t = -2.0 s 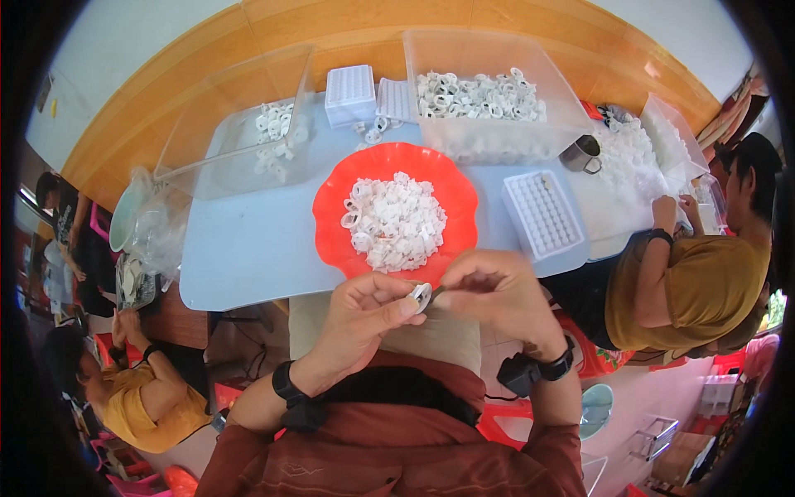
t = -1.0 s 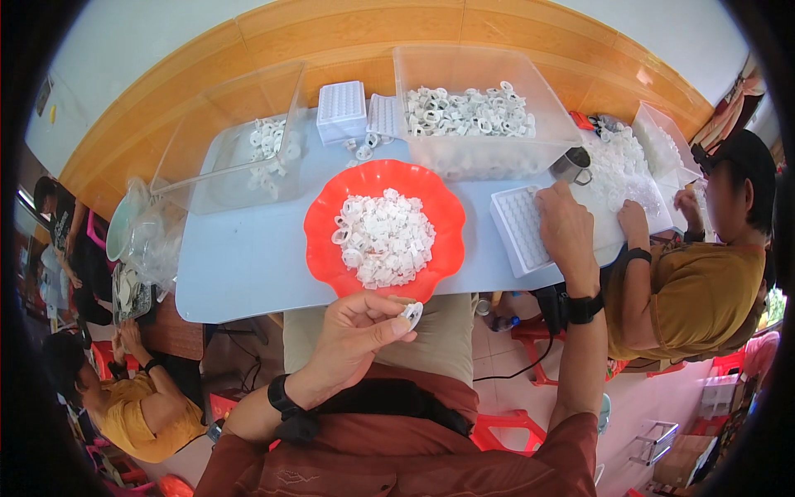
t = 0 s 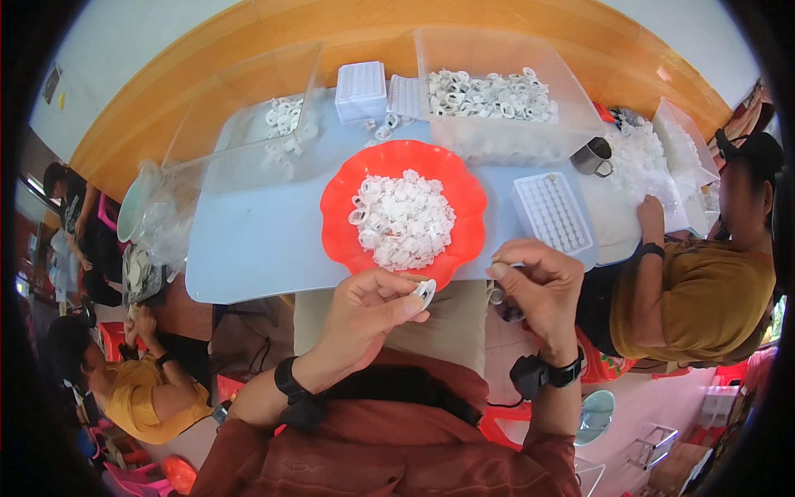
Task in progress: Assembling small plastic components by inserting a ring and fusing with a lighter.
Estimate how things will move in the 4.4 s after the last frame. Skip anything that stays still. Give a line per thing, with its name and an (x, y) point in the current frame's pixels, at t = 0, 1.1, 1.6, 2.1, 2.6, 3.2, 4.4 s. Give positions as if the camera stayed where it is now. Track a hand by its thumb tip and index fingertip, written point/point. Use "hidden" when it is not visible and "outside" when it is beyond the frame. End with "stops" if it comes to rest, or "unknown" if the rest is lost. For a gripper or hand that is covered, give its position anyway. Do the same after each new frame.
white plastic ring housing: (425, 292) (421, 290) (425, 300) (429, 300) (439, 310) (442, 321) (428, 318)
small dark metal insert: (515, 265) (428, 299) (435, 306) (439, 307) (444, 316) (445, 326) (429, 325)
left hand: (412, 303)/(414, 289) (413, 307)/(413, 293) (420, 317)/(418, 299) (424, 317)/(421, 299) (428, 325)/(429, 309) (432, 334)/(437, 315) (421, 331)/(425, 311)
right hand: (498, 271)/(501, 258) (434, 307)/(440, 302) (436, 314)/(440, 306) (441, 309)/(447, 306) (443, 315)/(453, 299) (446, 330)/(447, 308) (453, 317)/(460, 297)

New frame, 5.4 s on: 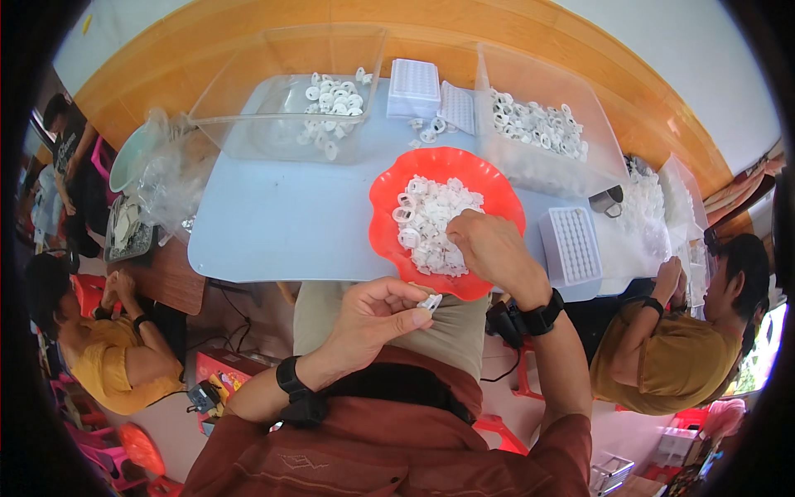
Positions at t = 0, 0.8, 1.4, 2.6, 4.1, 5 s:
white plastic ring housing: (430, 302) (423, 299) (421, 297) (421, 290) (416, 287) (440, 308)
small white plastic cap: hidden hidden (452, 229) (466, 234) (426, 293) (444, 306)
left hand: (421, 313)/(426, 297) (416, 311)/(420, 294) (414, 309)/(417, 293) (412, 302)/(413, 289) (409, 296)/(413, 280) (426, 316)/(435, 301)
right hand: (458, 239)/(457, 236) (458, 237)/(448, 233) (460, 235)/(453, 225) (466, 238)/(463, 227) (430, 299)/(429, 285) (448, 309)/(452, 303)

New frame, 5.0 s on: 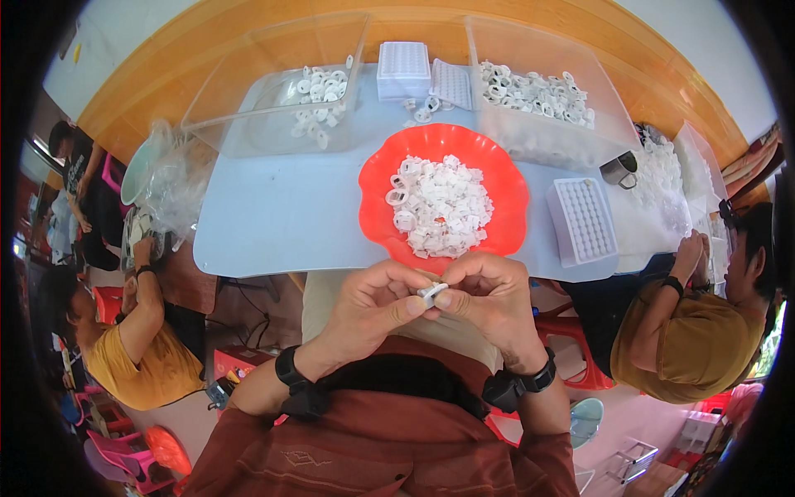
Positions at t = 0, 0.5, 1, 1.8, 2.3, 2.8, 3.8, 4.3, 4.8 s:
strip of beige tape: hidden hidden hidden (442, 283) (441, 300) (447, 339) (467, 367) (518, 371) (488, 356)
left hand: (417, 302)/(427, 285) (426, 304)/(435, 285) (321, 116)/(316, 96) (399, 295)/(421, 277) (419, 339)/(429, 320) (359, 385)/(382, 366) (404, 329)/(415, 320) (409, 359)/(402, 348) (423, 335)/(432, 323)
right hand: (440, 293)/(444, 287) (446, 295)/(443, 279) (455, 303)/(451, 285) (447, 300)/(458, 247) (444, 321)/(443, 312) (481, 335)/(478, 327) (557, 413)/(552, 400) (629, 374)/(628, 355) (554, 361)/(549, 357)

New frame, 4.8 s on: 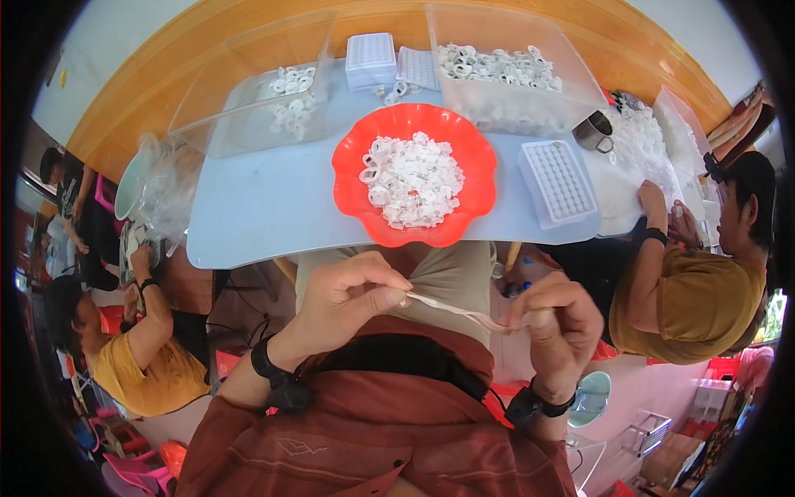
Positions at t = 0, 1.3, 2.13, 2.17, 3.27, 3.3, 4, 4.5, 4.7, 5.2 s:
strip of beige tape: (466, 313) (441, 278) hidden hidden hidden hidden hidden hidden hidden hidden
left hand: (400, 298)/(409, 286) (427, 291)/(443, 289) (433, 300)/(443, 290) (434, 300)/(443, 290) (431, 322)/(440, 312) (432, 323)/(440, 314) (437, 329)/(446, 320) unknown
right hand: (533, 313)/(528, 310) (437, 312)/(440, 282) (455, 299)/(468, 306) (456, 300)/(470, 310) (489, 350)/(492, 346) (490, 353)/(493, 347) (509, 382)/(506, 389) (548, 417)/(549, 413) (598, 450)/(611, 441) (637, 445)/(641, 445)

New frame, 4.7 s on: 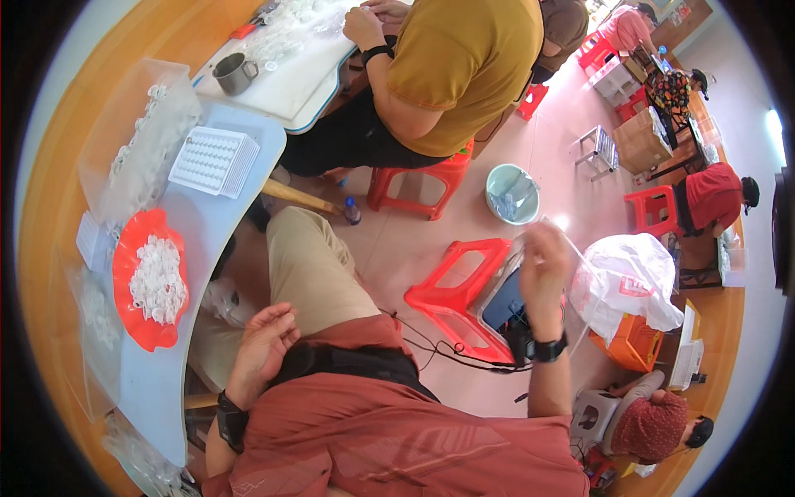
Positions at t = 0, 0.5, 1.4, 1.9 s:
left hand: (286, 317)/(286, 306) (286, 311)/(286, 301) (284, 314)/(286, 307) (276, 327)/(275, 344)
right hand: (531, 241)/(530, 224) (576, 187)/(582, 181) (518, 210)/(517, 204) (438, 237)/(437, 231)

